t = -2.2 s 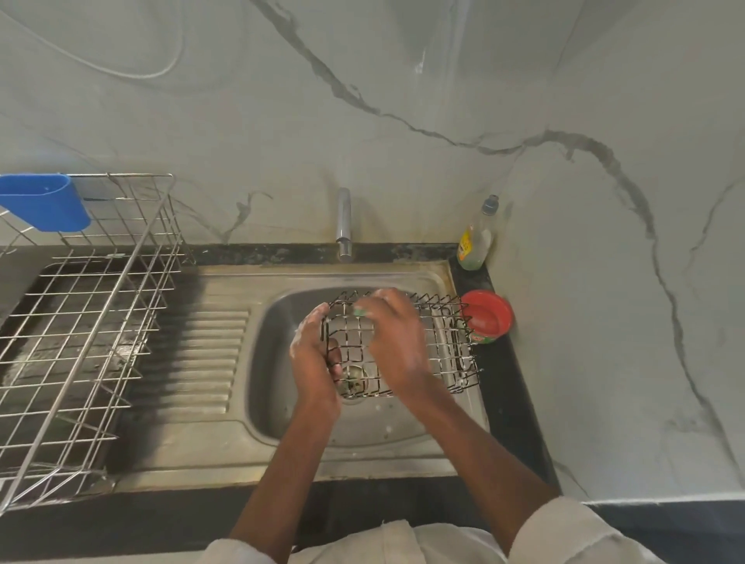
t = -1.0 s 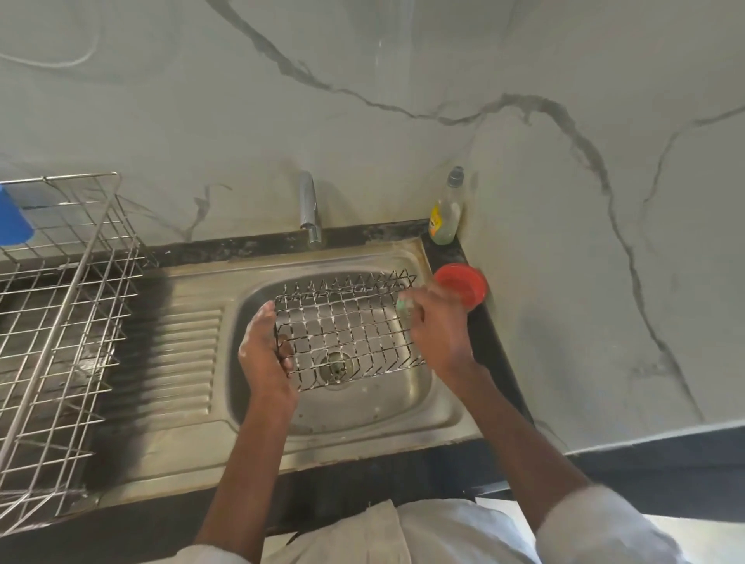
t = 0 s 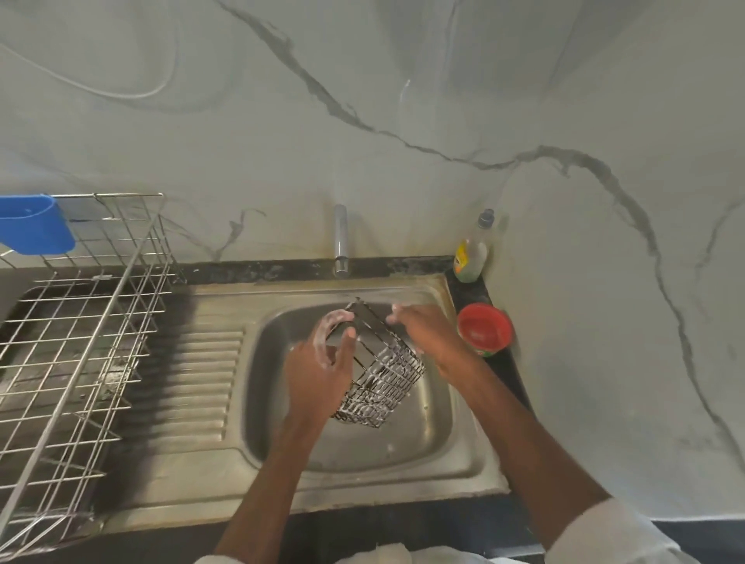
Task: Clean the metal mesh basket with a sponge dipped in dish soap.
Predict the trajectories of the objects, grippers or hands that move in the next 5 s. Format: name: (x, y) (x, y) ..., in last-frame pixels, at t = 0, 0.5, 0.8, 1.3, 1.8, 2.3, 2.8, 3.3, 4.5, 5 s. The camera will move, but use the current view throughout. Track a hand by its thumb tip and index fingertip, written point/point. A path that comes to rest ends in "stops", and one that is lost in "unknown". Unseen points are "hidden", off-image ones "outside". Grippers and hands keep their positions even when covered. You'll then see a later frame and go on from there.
black wire mesh basket: (375, 366) (364, 364) (371, 378) (359, 377) (350, 379) (365, 377) (385, 394) (378, 399) (343, 348) (310, 360)
small green sponge: (409, 370) (418, 376) (423, 380) (429, 399) (431, 390) (395, 346) (314, 351) (289, 354) (289, 353) (280, 387)
left hand: (350, 325)/(351, 314) (275, 336)/(286, 341) (334, 386)/(345, 398) (332, 390)/(334, 393) (311, 364)/(324, 372) (296, 346)/(318, 342) (289, 366)/(331, 360) (281, 372)/(332, 369) (251, 325)/(289, 318) (223, 324)/(268, 321)
right hand: (394, 304)/(384, 315) (388, 349)/(390, 363) (395, 396)/(403, 394) (406, 391)/(403, 391) (413, 407)/(416, 395) (396, 354)/(384, 337) (314, 364)/(314, 348) (298, 362)/(296, 353) (301, 356)/(293, 349) (296, 383)/(290, 378)

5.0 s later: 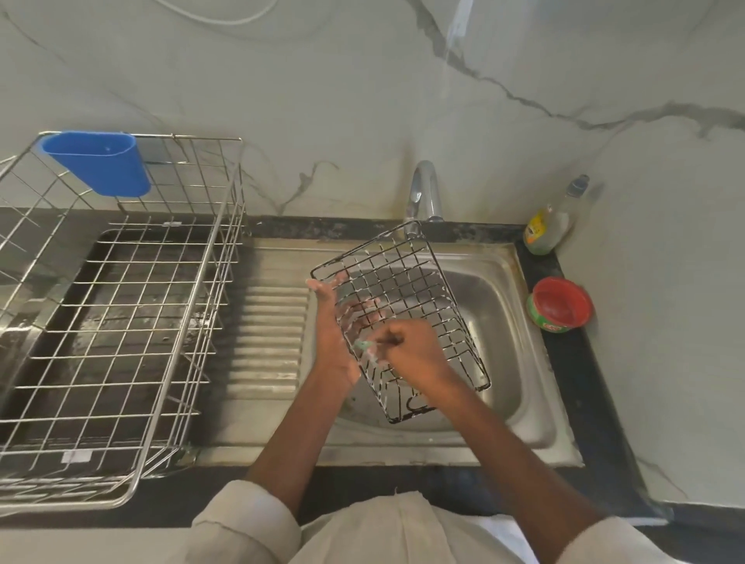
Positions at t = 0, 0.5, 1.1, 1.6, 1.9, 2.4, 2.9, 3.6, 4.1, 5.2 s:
black wire mesh basket: (400, 321) (402, 323) (409, 305) (393, 306) (387, 317) (411, 331) (399, 314) (390, 310) (398, 321) (437, 343)
small green sponge: (363, 345) (368, 332) (393, 351) (381, 362) (385, 380) (391, 388) (395, 373) hidden hidden (379, 281)
left hand: (321, 278)/(352, 279) (312, 282)/(348, 281) (313, 283)/(346, 276) (298, 288)/(329, 278) (290, 298)/(321, 285) (338, 287)/(353, 277) (349, 267)/(331, 272) (346, 264)/(320, 272) (357, 269)/(332, 266) (354, 270)/(373, 276)
right hand: (379, 343)/(374, 337) (383, 339)/(367, 333) (403, 357)/(393, 348) (399, 371)/(381, 366) (400, 378)/(384, 378) (421, 392)/(398, 389) (426, 401)/(398, 392) (391, 378)/(379, 387) (448, 381)/(429, 372) (369, 283)/(368, 282)

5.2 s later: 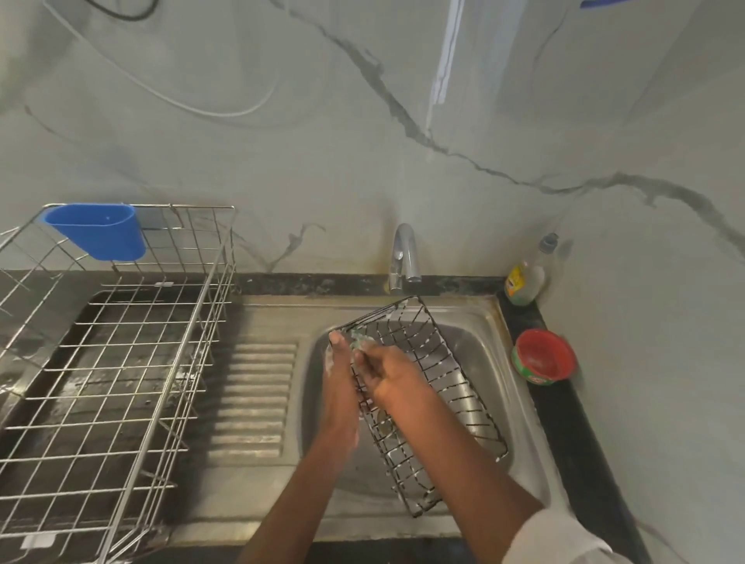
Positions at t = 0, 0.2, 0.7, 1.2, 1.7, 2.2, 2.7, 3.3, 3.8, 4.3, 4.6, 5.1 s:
black wire mesh basket: (420, 404) (417, 403) (425, 410) (424, 418) (405, 419) (394, 417) (385, 417) (381, 417) (398, 420) (404, 416) (401, 413) (401, 408)
small green sponge: (362, 341) (360, 338) (355, 331) (369, 341) (420, 323) (407, 335) hidden hidden hidden hidden hidden hidden
left hand: (336, 332)/(357, 335) (338, 331)/(345, 326) (341, 328)/(372, 330) (354, 340)/(372, 335) (353, 346)/(333, 339) (388, 327)/(367, 309) (418, 336)/(400, 315) (437, 352)/(424, 325) (449, 352)/(436, 326) (449, 348)/(435, 321) (442, 344)/(426, 318) (443, 342)/(427, 316)
right hand: (352, 342)/(352, 341) (361, 330)/(360, 328) (358, 337)/(353, 328) (371, 345)/(370, 345) (408, 321)/(406, 321) (432, 357)/(421, 341) (448, 390)/(433, 386) (452, 410)/(436, 412) (436, 409)/(417, 406) (432, 444)/(417, 437) (427, 436)/(411, 435) (419, 449)/(397, 438)

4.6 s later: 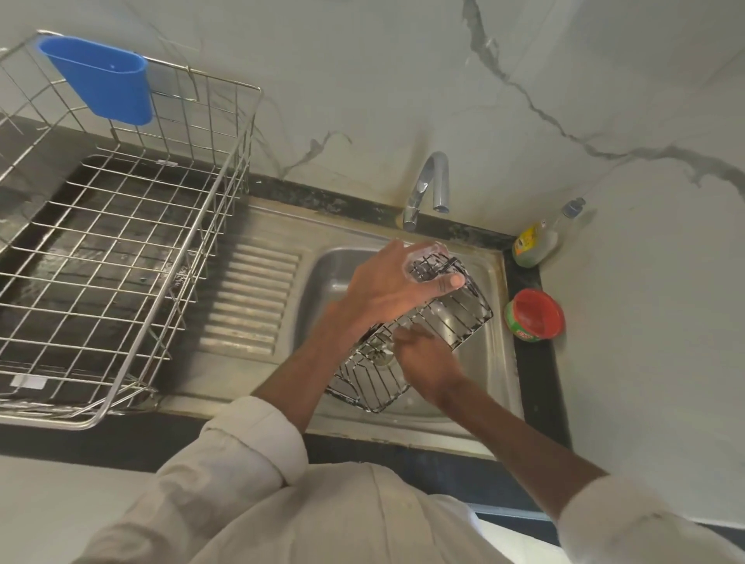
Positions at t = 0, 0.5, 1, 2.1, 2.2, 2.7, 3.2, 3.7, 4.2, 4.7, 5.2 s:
black wire mesh basket: (406, 331) (409, 325) (402, 316) (416, 333) (414, 332) (414, 330) (406, 329) (407, 322) (397, 322) (409, 316) (411, 319)
small green sponge: hidden hidden hidden (400, 269) (405, 269) (404, 269) (391, 261) (393, 253) (410, 262) hidden hidden
left hand: (466, 271)/(448, 248) (469, 268)/(452, 245) (440, 254)/(424, 226) (386, 239)/(392, 252) (382, 238)/(389, 249) (389, 238)/(392, 245) (374, 234)/(387, 243) (370, 232)/(363, 243) (373, 235)/(357, 241) (367, 235)/(367, 254) (371, 233)/(349, 252)
right hand: (418, 361)/(403, 358) (408, 371)/(388, 358) (400, 365)/(378, 351) (397, 275)/(399, 254) (399, 276)/(406, 254) (392, 277)/(402, 262) (394, 263)/(390, 255) (397, 259)/(390, 252) (412, 275)/(408, 265) (362, 275)/(349, 271) (370, 286)/(358, 280)

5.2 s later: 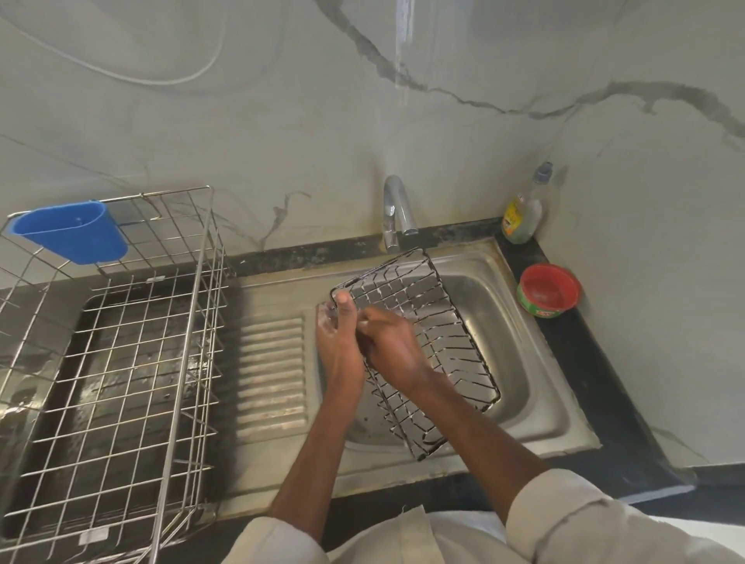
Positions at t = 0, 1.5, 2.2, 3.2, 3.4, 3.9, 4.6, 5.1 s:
black wire mesh basket: (419, 350) (408, 351) (399, 355) (386, 356) (386, 354) (391, 351) stops
small green sponge: hidden (379, 343) (406, 327) (396, 355) (394, 361) hidden hidden hidden
left hand: (346, 288)/(340, 304) (333, 299)/(340, 316) (336, 296)/(327, 312) (317, 306)/(327, 323) (313, 303)/(322, 325) (314, 305)/(321, 313) (331, 300)/(328, 321) (334, 301)/(329, 320)
right hand: (371, 329)/(357, 328) (378, 344)/(372, 348) (413, 331)/(406, 332) (414, 361)/(400, 357) (398, 365)/(384, 363) (384, 403)/(373, 403) (426, 382)/(408, 379) (404, 409)/(394, 408)

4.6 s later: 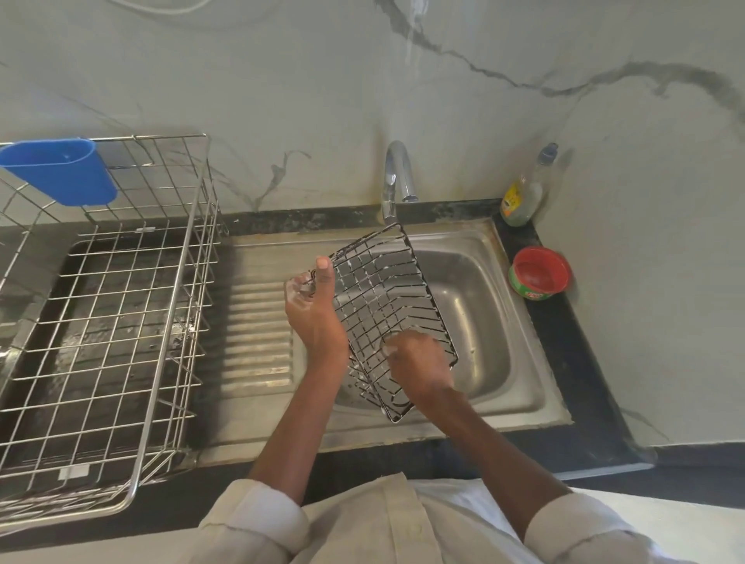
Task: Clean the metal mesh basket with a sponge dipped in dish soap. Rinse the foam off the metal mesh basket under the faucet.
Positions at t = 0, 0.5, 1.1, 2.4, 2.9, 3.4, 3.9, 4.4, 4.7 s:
black wire mesh basket: (382, 319) (385, 314) (392, 323) (426, 332) (460, 309) (438, 289) (429, 292) (423, 288) (416, 284)
small green sponge: hidden hidden hidden (415, 351) (537, 262) (527, 254) (525, 265) stops
left hand: (325, 256)/(320, 280) (328, 258)/(322, 279) (316, 253)/(336, 275) (374, 280)/(360, 288) (442, 240)/(396, 254) (441, 240)/(379, 241) (425, 247)/(378, 244) (382, 245)/(385, 253) (405, 210)/(388, 206)
right hand: (413, 349)/(395, 346) (388, 374)/(378, 372) (365, 342)/(353, 340) (432, 358)/(431, 346) (557, 260)/(552, 257) (544, 239)/(535, 237) (466, 238)/(461, 244) (447, 260)/(439, 266) (445, 255)/(438, 258)

